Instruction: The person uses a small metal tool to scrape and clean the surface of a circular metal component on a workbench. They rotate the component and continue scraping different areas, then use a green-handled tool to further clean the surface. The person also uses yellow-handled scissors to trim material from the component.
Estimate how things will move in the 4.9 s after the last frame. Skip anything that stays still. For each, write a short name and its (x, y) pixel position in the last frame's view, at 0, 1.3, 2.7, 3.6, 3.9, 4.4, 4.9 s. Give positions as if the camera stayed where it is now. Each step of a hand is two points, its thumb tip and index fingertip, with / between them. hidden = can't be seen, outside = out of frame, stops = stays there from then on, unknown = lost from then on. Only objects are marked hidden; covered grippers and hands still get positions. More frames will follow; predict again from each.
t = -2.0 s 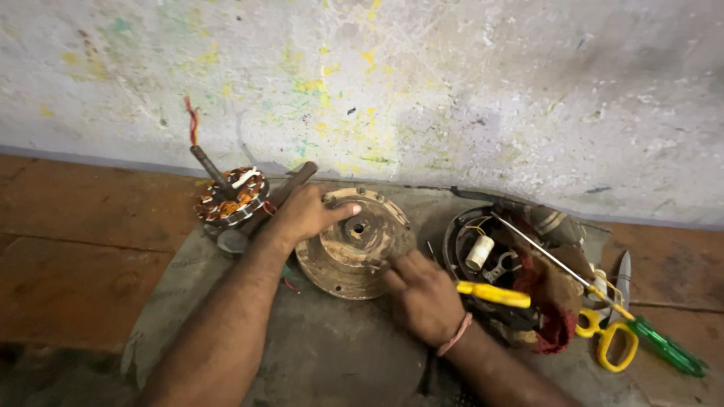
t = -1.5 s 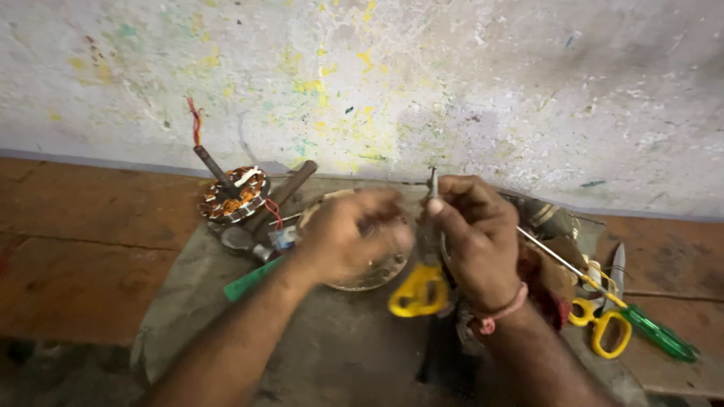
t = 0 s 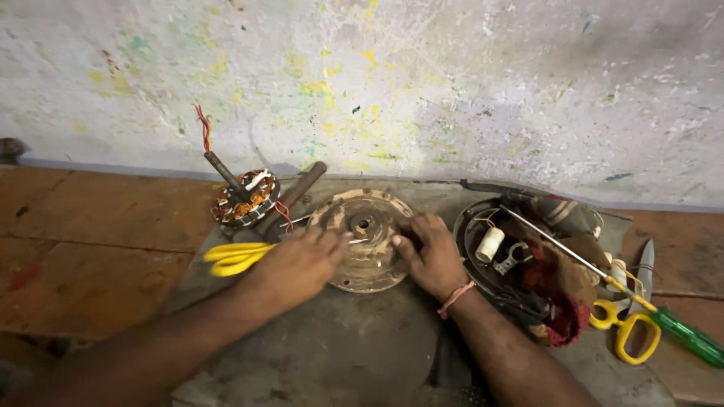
yellow-handled scissors: (262, 254) (226, 263) (264, 286) (273, 295) (275, 293) (284, 292) (278, 295)
left hand: (323, 267)/(342, 236) (307, 267)/(332, 245) (343, 263)/(353, 242) (348, 272)/(361, 251) (348, 264)/(355, 247) (359, 263)/(364, 248) (355, 265)/(364, 247)

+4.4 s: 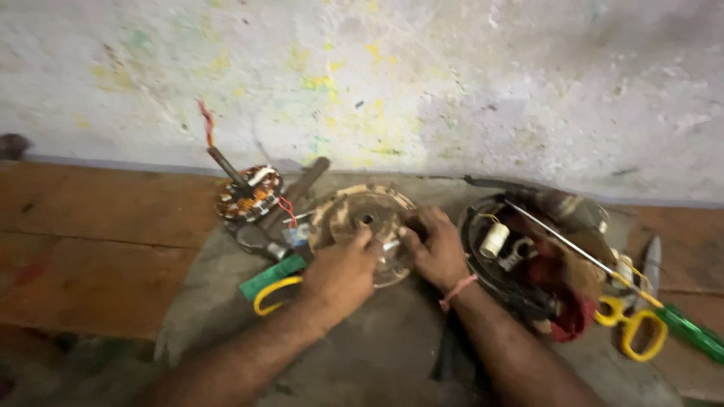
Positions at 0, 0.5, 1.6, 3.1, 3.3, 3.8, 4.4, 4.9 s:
round metal fan motor cover: (366, 230) (361, 232) (360, 233) (366, 248) (366, 248) (368, 238) (382, 244) (385, 241)
yellow-handled scissors: (287, 291) (281, 293) (281, 294) (319, 310) (399, 312) (530, 328) (504, 263) (499, 223)
camouflage tool bag with parts: (534, 263) (534, 263) (534, 263) (599, 283) (606, 282) stops
left hand: (362, 261)/(367, 246) (358, 263)/(367, 245) (361, 272)/(369, 257) (355, 232)/(362, 224) (435, 239)/(435, 231) (353, 207)/(337, 184) (386, 197)/(391, 192) (368, 180)/(362, 187)
right hand: (400, 231)/(403, 217) (404, 230)/(404, 216) (401, 231)/(403, 218) (528, 289)/(536, 254) (455, 299)/(458, 246) (482, 247)/(494, 238) (420, 211)/(426, 209) (423, 215)/(420, 213)

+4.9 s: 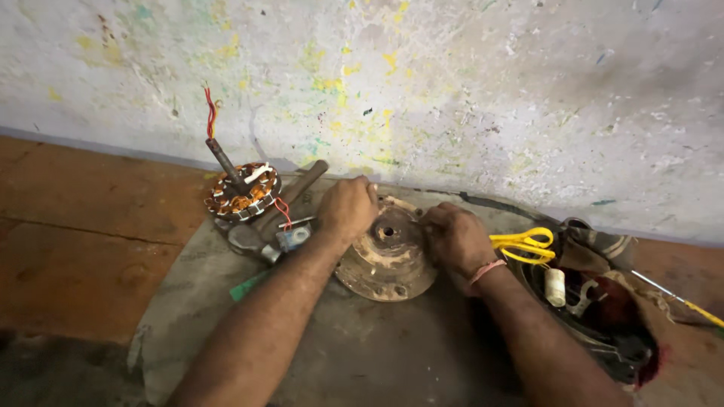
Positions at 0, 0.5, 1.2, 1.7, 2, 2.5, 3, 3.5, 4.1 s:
yellow-handled scissors: (502, 242) (499, 244) (503, 242) (499, 257) (502, 242) (511, 280) (505, 282) (503, 277) (498, 263)
right hand: (429, 227)/(425, 224) (432, 240)/(419, 232) (431, 248)/(425, 239) (427, 250)/(416, 237) (435, 254)/(427, 244) (437, 261)/(419, 245) (427, 269)/(409, 238) (429, 271)/(413, 244) (423, 263)/(415, 244)

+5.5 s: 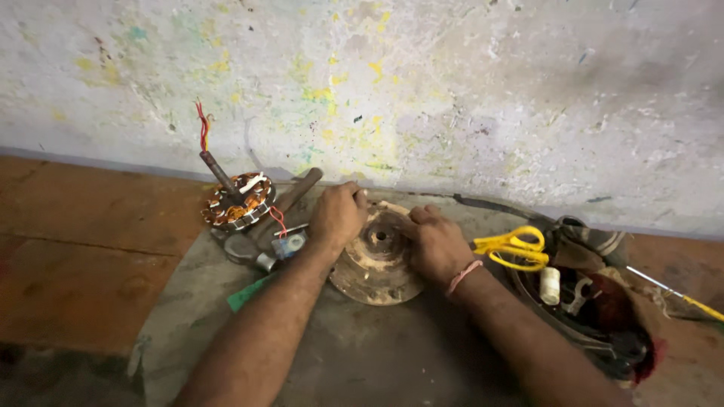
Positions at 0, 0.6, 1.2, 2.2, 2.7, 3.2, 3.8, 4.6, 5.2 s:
yellow-handled scissors: (489, 245) (497, 276) (492, 265) (500, 258) (489, 277) (501, 269) (498, 267) (504, 293) (507, 288)
right hand: (419, 254)/(406, 230) (417, 272)/(405, 251) (419, 259)/(403, 243) (422, 263)/(402, 239) (407, 276)/(397, 256) (424, 265)/(410, 244) (423, 270)/(413, 245) (429, 278)/(417, 254) (427, 283)/(415, 254)

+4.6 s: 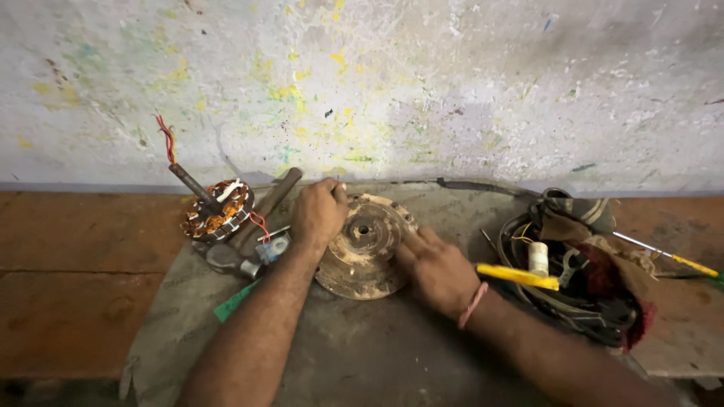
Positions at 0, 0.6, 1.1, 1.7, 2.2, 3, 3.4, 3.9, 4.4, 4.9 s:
yellow-handled scissors: (491, 271) (491, 266) (487, 281) (486, 285) (481, 294) (479, 280) (477, 276) (483, 276) (481, 258) (472, 294)
right hand: (416, 264)/(401, 242) (413, 270)/(398, 242) (409, 271)/(401, 250) (405, 269)/(397, 250) (394, 273)/(389, 255) (394, 276)/(389, 253) (389, 269)/(381, 241) (408, 257)/(395, 233) (398, 262)/(391, 244) (391, 269)/(378, 250)

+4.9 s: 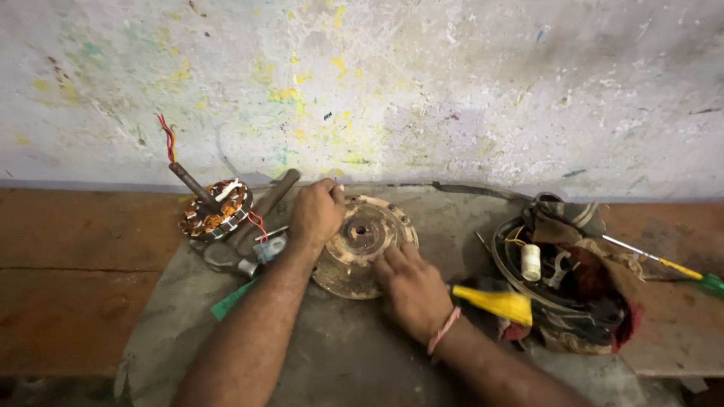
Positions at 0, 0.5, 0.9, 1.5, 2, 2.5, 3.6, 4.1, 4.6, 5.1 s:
yellow-handled scissors: (468, 295) (477, 272) (465, 306) (467, 299) (498, 306) (496, 294) (495, 298) (479, 275) (468, 220) (473, 249)
left hand: (341, 185)/(337, 191) (341, 187)/(336, 195) (341, 186)/(334, 193) (340, 187)/(335, 193) (345, 185)/(338, 184) (392, 230)/(339, 192) (377, 215)/(370, 179) (367, 200)/(366, 182) stops
right hand: (389, 270)/(377, 251) (384, 277)/(382, 245) (390, 274)/(380, 250) (384, 277)/(378, 252) (437, 257)/(433, 246) (439, 253)/(435, 245) (432, 253)/(435, 242) (406, 247)/(392, 218) (401, 231)/(388, 215) (407, 245)/(386, 221)

